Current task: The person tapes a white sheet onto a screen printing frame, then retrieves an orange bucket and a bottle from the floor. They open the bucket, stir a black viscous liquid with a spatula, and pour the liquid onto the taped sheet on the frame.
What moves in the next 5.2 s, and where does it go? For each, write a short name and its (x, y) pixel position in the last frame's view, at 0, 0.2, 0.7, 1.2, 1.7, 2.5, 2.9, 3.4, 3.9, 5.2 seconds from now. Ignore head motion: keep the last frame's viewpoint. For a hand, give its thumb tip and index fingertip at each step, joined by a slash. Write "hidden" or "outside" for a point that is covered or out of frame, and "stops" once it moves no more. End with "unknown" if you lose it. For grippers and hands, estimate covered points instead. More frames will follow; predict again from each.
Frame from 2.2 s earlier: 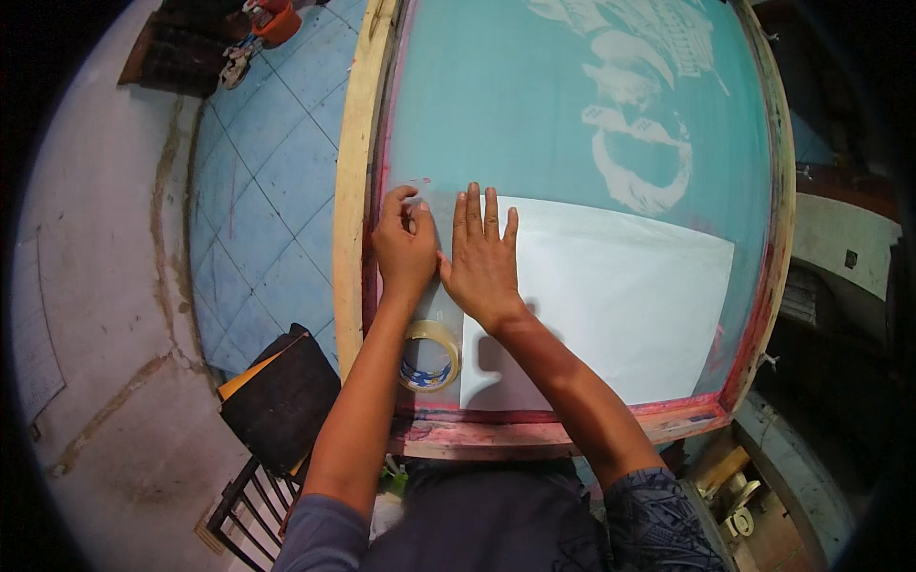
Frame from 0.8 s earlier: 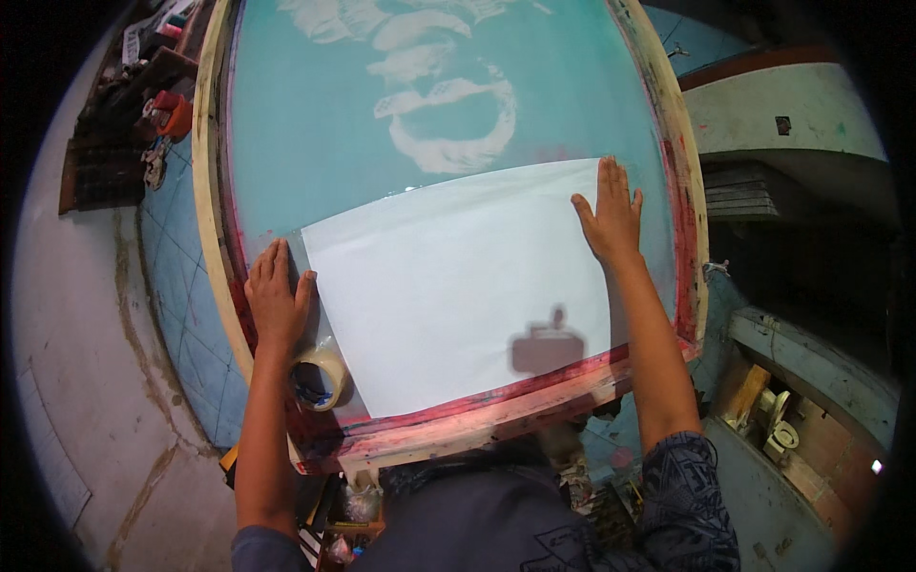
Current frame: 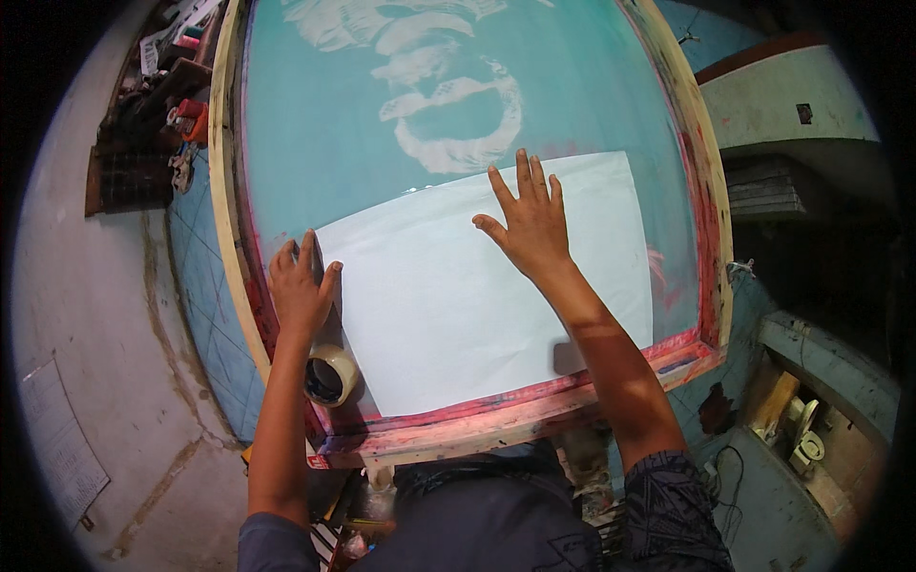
left hand: (335, 266)/(309, 232) (334, 264)/(308, 231) (334, 263)/(307, 230) (337, 257)/(307, 224) (489, 228)/(463, 176) (496, 245)/(459, 182) (482, 243)/(434, 182) (469, 245)/(428, 186) (480, 226)/(427, 184) (438, 223)/(416, 183)

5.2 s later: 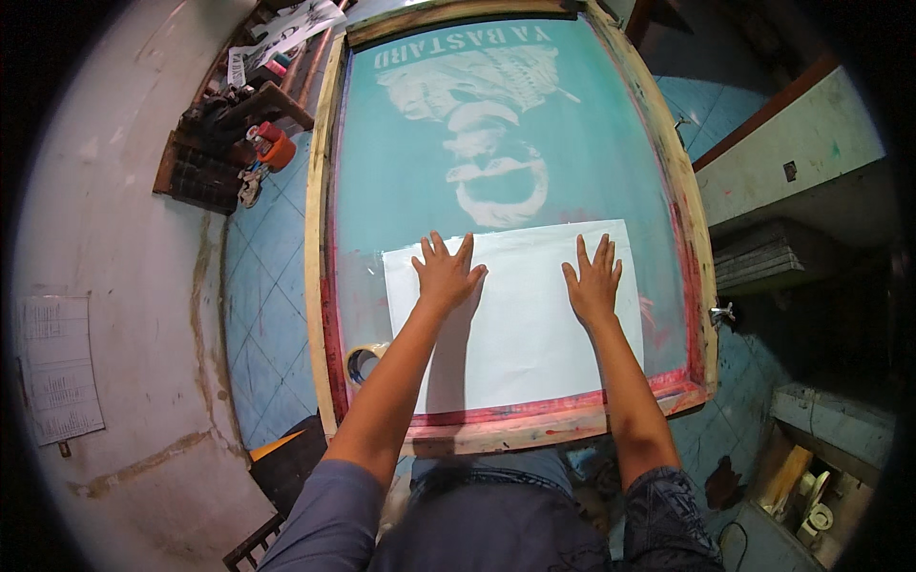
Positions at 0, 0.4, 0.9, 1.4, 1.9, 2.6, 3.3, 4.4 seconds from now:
roll of clear tape: (365, 363) (365, 363) (365, 363) (365, 363) (358, 361) (291, 466) (221, 422) (167, 241)
left hand: (477, 267)/(464, 234) (436, 278)/(411, 245) (383, 322)/(365, 293) (374, 399)/(365, 373) (362, 385)/(357, 374) (284, 468)/(300, 458) (231, 426)/(238, 422) (178, 237)/(187, 238)
right hand: (566, 267)/(583, 237) (603, 263)/(626, 238) (621, 326)/(644, 290) (572, 386)/(592, 362) (434, 489)/(444, 459) (299, 475)/(289, 434) (226, 434)/(221, 401) (174, 244)/(164, 232)

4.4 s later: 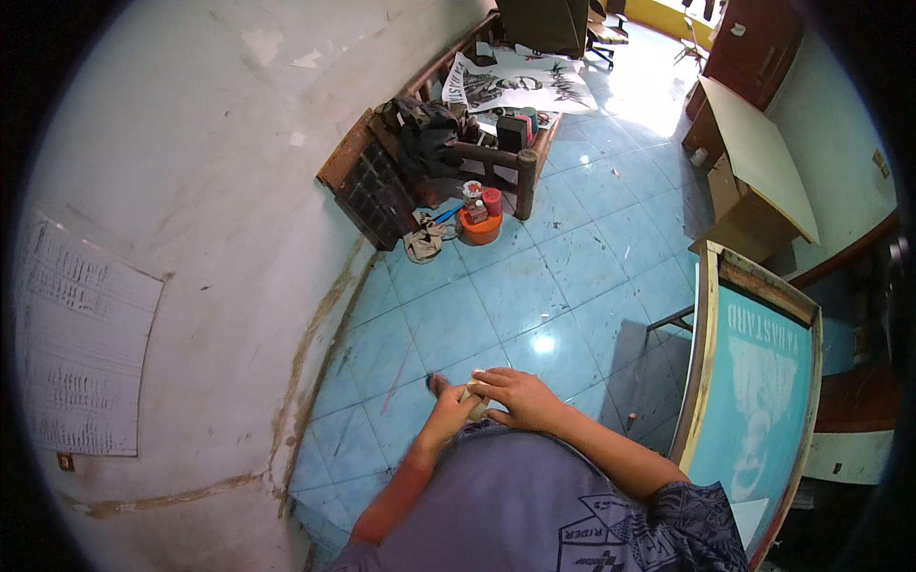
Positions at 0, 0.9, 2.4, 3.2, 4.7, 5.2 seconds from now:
roll of clear tape: (474, 400) (465, 150) (513, 122) (513, 122) (513, 122) hidden
dark wooden squeegee: hidden (386, 185) (386, 185) (386, 200) (389, 214) (389, 214)
left hand: (480, 391)/(486, 393) (468, 163)/(466, 158) (361, 206)/(350, 205) (384, 214)/(385, 211) (459, 214)/(455, 201) (471, 209)/(483, 194)
right hand: (490, 414)/(471, 382) (532, 401)/(543, 408) (508, 276)/(515, 283) (497, 306)/(508, 311) (541, 292)/(551, 296) (496, 218)/(498, 195)

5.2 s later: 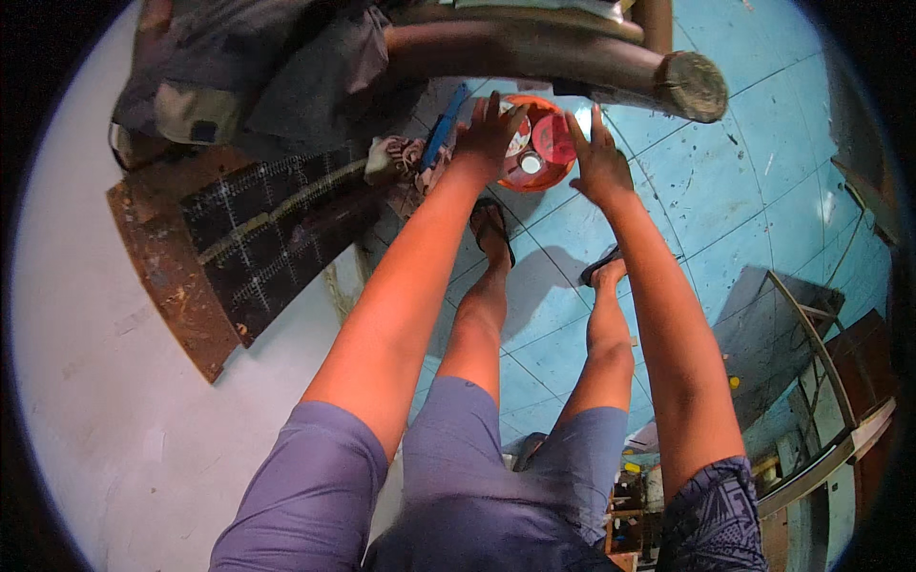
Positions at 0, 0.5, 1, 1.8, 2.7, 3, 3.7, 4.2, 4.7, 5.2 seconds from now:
orange bucket: (532, 149) (532, 149) (532, 149) (532, 149) (532, 149) (523, 145) (524, 147) (516, 151) (486, 336) (612, 496)
orange bucket lid: (532, 144) (532, 144) (532, 144) (532, 144) (532, 144) (522, 141) (523, 145) (519, 148) (503, 339) (616, 497)
white cup with red paint stains: (514, 133) (505, 134) (432, 237) (510, 221) (532, 216) (532, 216) (532, 216) (532, 216) (532, 216) hidden
pink-red cup: (554, 137) (564, 137) (614, 172) (598, 167) stops
reddish bottle with white cap: (527, 164) (527, 164) (527, 164) (527, 164) (518, 164) (518, 165) (655, 151) (644, 159) stops
left hand: (508, 155)/(524, 108) (512, 155)/(511, 116) (441, 267)/(416, 233) (526, 228)/(527, 212) (493, 198)/(466, 167) (504, 187)/(478, 148) (497, 158)/(484, 159) (497, 173)/(474, 163) (457, 368)/(435, 353) (540, 510)/(544, 488)
right hand: (577, 175)/(571, 114) (573, 152)/(563, 109) (619, 192)/(629, 150) (598, 204)/(619, 161) (521, 187)/(528, 138) (530, 183)/(516, 141) (649, 161)/(675, 158) (634, 208)/(654, 205) (555, 312)/(571, 278) (702, 477)/(710, 460)

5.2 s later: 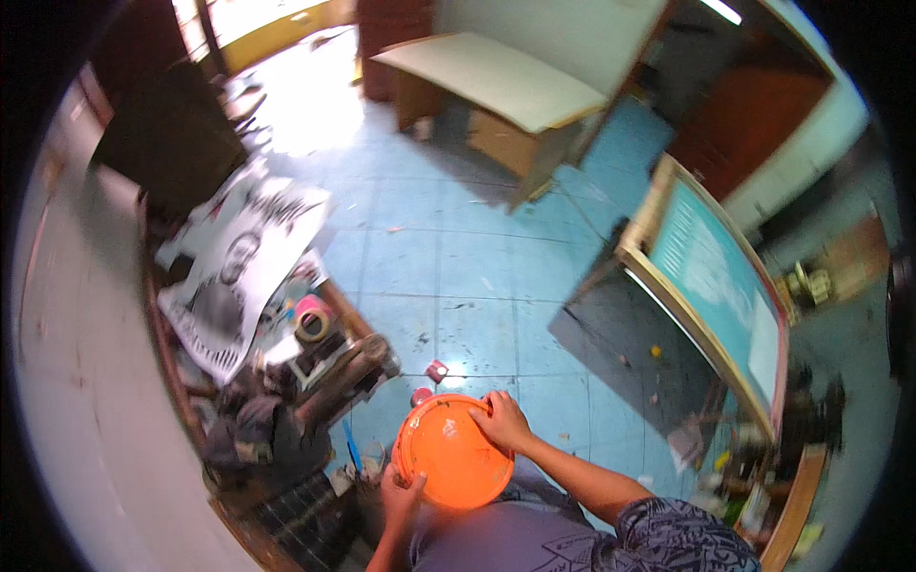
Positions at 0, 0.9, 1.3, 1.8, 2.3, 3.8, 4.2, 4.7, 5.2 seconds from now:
orange bucket: (452, 453) (702, 430) (757, 431) (789, 387) (775, 375) (762, 446) (733, 492) (707, 508) (704, 517)
orange bucket lid: (454, 452) (702, 428) (757, 431) (791, 387) (780, 361) (759, 444) (729, 492) (739, 510) (733, 523)
left hand: (423, 474)/(412, 465) (700, 416)/(693, 411) (755, 410)/(751, 404) (785, 365)/(781, 363) (777, 347)/(772, 348) (748, 518)/(739, 501) (663, 509)/(641, 480) (664, 565)/(642, 542) outside/(638, 560)
right hand: (470, 413)/(485, 408) (725, 406)/(725, 412) (771, 420)/(769, 433) (803, 413)/(796, 410) (796, 376)/(791, 371) (780, 400)/(761, 397) (771, 503)/(750, 509) (737, 506)/(732, 482) (730, 523)/(730, 490)

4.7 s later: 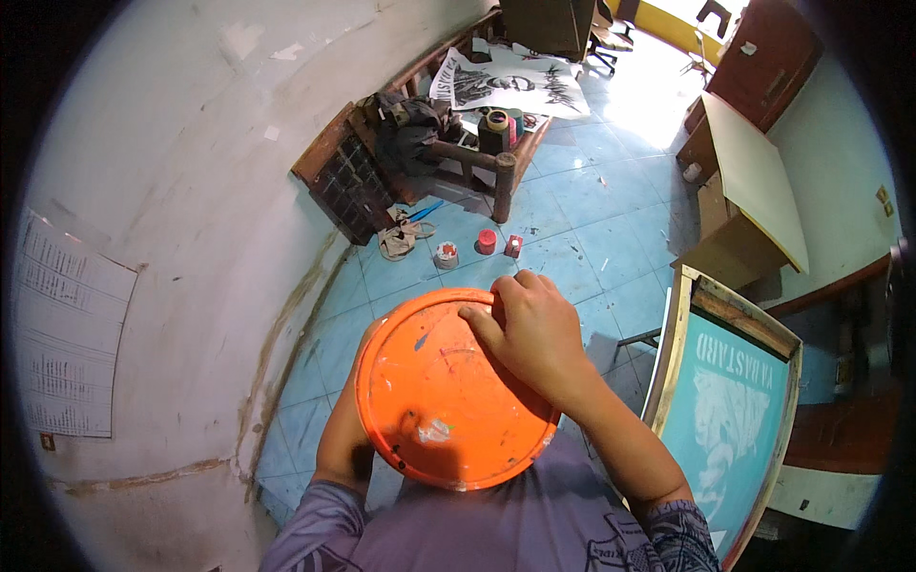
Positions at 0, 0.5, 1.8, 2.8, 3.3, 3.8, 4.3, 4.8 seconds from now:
orange bucket: (457, 390) (443, 398) (440, 383) (427, 364) (398, 373) (345, 405) (329, 425) (308, 427)
orange bucket lid: (457, 388) (432, 392) (432, 386) (599, 149) (588, 294) (507, 291) (449, 246) (425, 234)
left hand: (384, 287)/(413, 284) (359, 315)/(388, 310) (360, 322)/(388, 312) (340, 324)/(366, 317) (318, 348)/(339, 346) (298, 413)/(316, 417) (295, 433)/(317, 440) (297, 412)/(316, 421)
right hand: (467, 316)/(502, 301) (439, 332)/(490, 307) (424, 318)/(470, 303) (707, 118)/(691, 88) (593, 282)/(623, 282) (515, 294)/(523, 291) (455, 262)/(457, 259) (437, 240)/(437, 240)

